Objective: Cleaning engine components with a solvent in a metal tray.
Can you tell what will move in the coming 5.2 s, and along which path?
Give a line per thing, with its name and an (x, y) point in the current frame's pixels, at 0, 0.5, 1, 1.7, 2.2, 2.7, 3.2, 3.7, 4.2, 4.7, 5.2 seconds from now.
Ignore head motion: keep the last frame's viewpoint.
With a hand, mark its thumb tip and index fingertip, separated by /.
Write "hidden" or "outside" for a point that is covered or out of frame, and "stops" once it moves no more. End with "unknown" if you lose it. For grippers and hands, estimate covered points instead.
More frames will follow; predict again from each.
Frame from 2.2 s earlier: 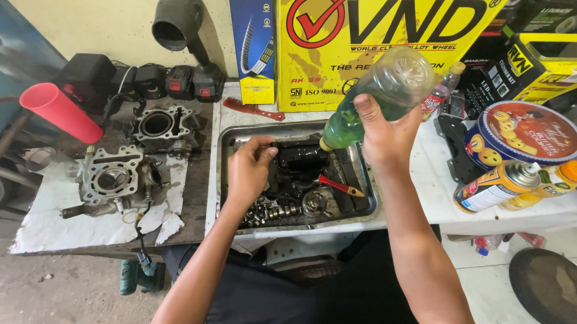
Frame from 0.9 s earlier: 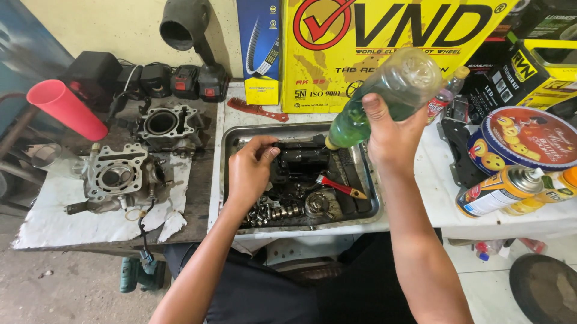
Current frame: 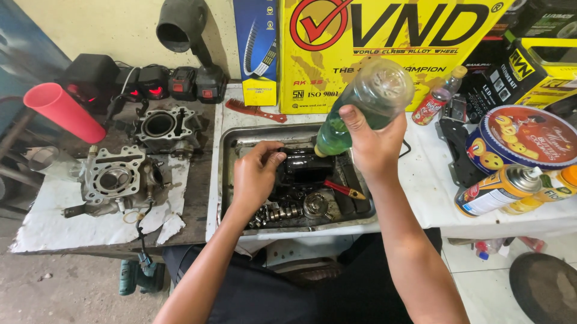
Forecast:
clear plastic bottle of green solvent with yellow cap: (365, 106) (363, 107) (365, 105) (353, 115) (351, 115) (348, 124) (350, 122) (346, 130) (351, 137) (364, 128) (346, 138)
glossy black valve cover: (302, 168) (300, 168) (303, 169) (296, 166) (295, 165) (293, 166) (293, 165) (290, 161) (291, 155) (294, 156) (296, 156)
left hand: (283, 156)/(283, 147) (281, 155)/(280, 146) (285, 158)/(285, 150) (281, 154)/(279, 146) (279, 154)/(277, 147) (272, 151)/(271, 144) (270, 151)/(269, 145) (265, 147)/(264, 141) (258, 145)/(258, 142) (265, 153)/(264, 151) (268, 157)/(268, 155)
right hand: (339, 110)/(369, 80) (337, 109)/(366, 80) (339, 103)/(364, 79) (328, 117)/(349, 91) (326, 118)/(345, 91) (319, 129)/(338, 102) (318, 128)/(339, 100) (317, 137)/(335, 112) (323, 141)/(346, 115) (347, 126)/(372, 102) (315, 143)/(339, 115)

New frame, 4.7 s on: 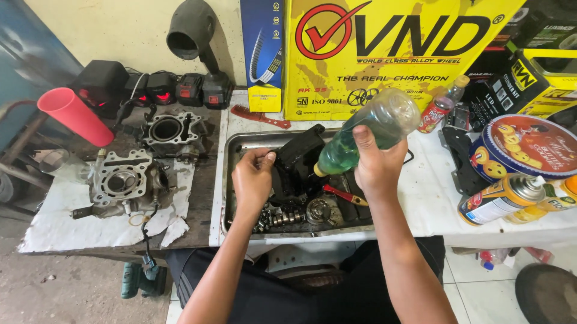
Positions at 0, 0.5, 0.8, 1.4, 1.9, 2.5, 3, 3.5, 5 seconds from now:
clear plastic bottle of green solvent with yellow cap: (369, 132) (352, 142) (403, 121) (407, 99) (383, 112) (371, 125) (387, 122) (391, 123) (390, 127)
left hand: (272, 156)/(271, 154) (275, 160)/(275, 158) (270, 161)/(271, 155) (270, 155)/(272, 147) (269, 153)/(272, 146) (262, 153)/(265, 147) (261, 158)/(264, 151) (258, 156)/(262, 151) (253, 158)/(257, 159)
right hand: (352, 130)/(377, 107) (322, 146)/(345, 119) (389, 115)/(411, 94) (379, 96)/(421, 69) (346, 117)/(375, 83) (341, 132)/(363, 105) (360, 123)/(384, 101) (362, 122)/(390, 100) (374, 117)/(400, 104)

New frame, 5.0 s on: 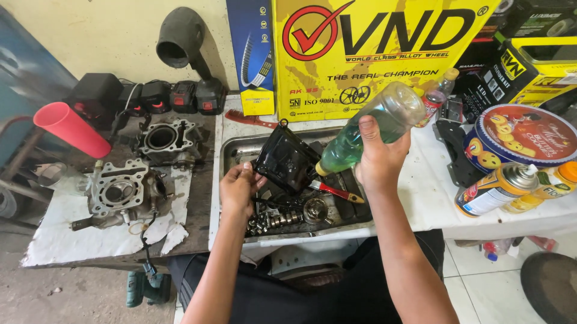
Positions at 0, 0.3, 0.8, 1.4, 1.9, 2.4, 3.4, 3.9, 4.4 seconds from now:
clear plastic bottle of green solvent with yellow cap: (373, 129) (371, 132) (367, 141) (368, 162) (368, 172) (399, 175) (400, 173) (401, 174) (396, 172)
glossy black valve cover: (286, 160) (286, 158) (286, 155) (277, 152) (278, 146) (283, 151) (282, 165) (246, 164) (186, 188)
left hand: (246, 165)/(249, 165) (244, 165)/(250, 166) (245, 169)/(251, 171) (236, 165)/(238, 163) (245, 157)/(241, 154) (257, 161)/(252, 154) (277, 178)/(279, 175) (218, 184)/(229, 177) (155, 227)/(162, 209)
right hand: (357, 119)/(383, 105) (357, 120)/(380, 111) (357, 126)/(376, 120) (398, 157)/(376, 160) (382, 177)/(360, 164) (406, 185)/(396, 164) (413, 190)/(386, 165) (413, 191)/(382, 164) (406, 185)/(381, 161)

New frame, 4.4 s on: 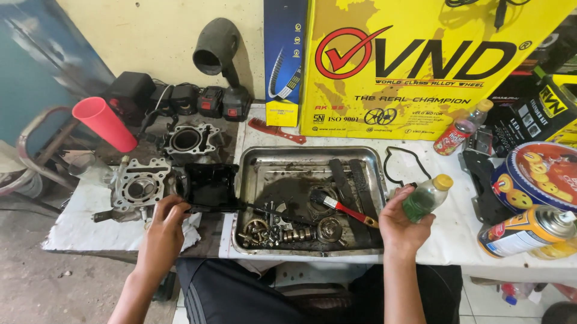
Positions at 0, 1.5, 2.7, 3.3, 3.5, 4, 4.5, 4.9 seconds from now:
clear plastic bottle of green solvent with yellow cap: (426, 198) (425, 200) (426, 199) (430, 198) (428, 199) (427, 198) (408, 192) (397, 190)
glossy black valve cover: (210, 187) (209, 190) (209, 195) (219, 197) stops
steel camshaft: (296, 235) (296, 235) (296, 235) (307, 230) (308, 230) (297, 213) (306, 201) (310, 203)
left hand: (178, 223)/(188, 207) (183, 214)/(180, 207) (230, 215)/(225, 208) (306, 243)/(300, 225) (305, 243)/(299, 226) (303, 223)/(298, 218) (298, 187)/(310, 191) (309, 193)/(311, 191)
right hand: (435, 212)/(412, 185) (437, 217)/(407, 189) (440, 213)/(411, 188) (444, 219)/(408, 189) (440, 217)/(410, 190) (436, 212)/(417, 190) (430, 196)/(406, 190) (411, 181)/(402, 182)

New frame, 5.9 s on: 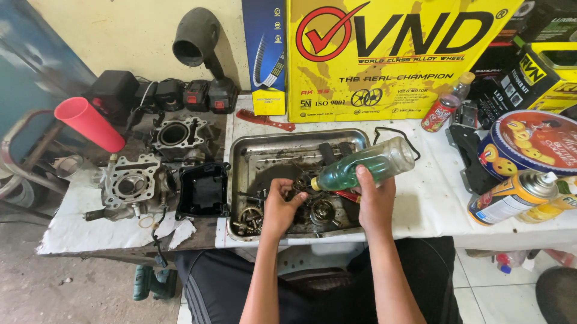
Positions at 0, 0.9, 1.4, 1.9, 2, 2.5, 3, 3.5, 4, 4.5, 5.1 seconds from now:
steel camshaft: (295, 190) (299, 194) (301, 193) (303, 194) (303, 194) (308, 196) stops
left hand: (306, 196)/(292, 184) (314, 200)/(298, 189) (312, 201)/(297, 190) (317, 204)/(304, 188) (317, 203)/(301, 192) (320, 205)/(303, 192) (322, 207)/(305, 191) (322, 206)/(305, 187) (324, 210)/(304, 193) (322, 209)/(305, 197) (324, 206)/(300, 181)
right hand: (355, 163)/(372, 153) (352, 166)/(366, 157) (354, 167)/(369, 156) (350, 169)/(366, 155) (350, 169)/(365, 156) (357, 164)/(374, 154) (360, 163)/(376, 157) (350, 166)/(369, 155) (343, 170)/(359, 154) stops

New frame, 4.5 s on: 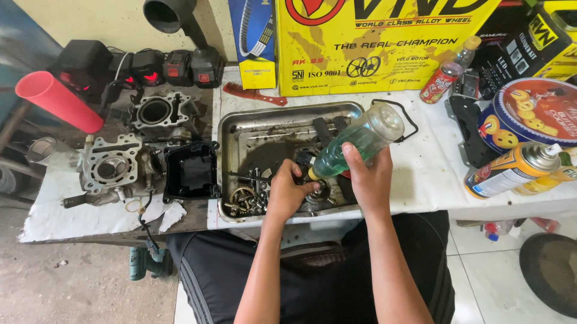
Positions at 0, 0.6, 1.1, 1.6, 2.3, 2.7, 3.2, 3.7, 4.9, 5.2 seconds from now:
left hand: (317, 189)/(298, 177) (318, 185)/(293, 160) (318, 188)/(292, 156) (320, 188)/(303, 170) (320, 186)/(301, 175) (319, 185)/(299, 175) (318, 185)/(293, 163) (319, 186)/(295, 156) (318, 185)/(292, 159) (319, 184)/(298, 173)

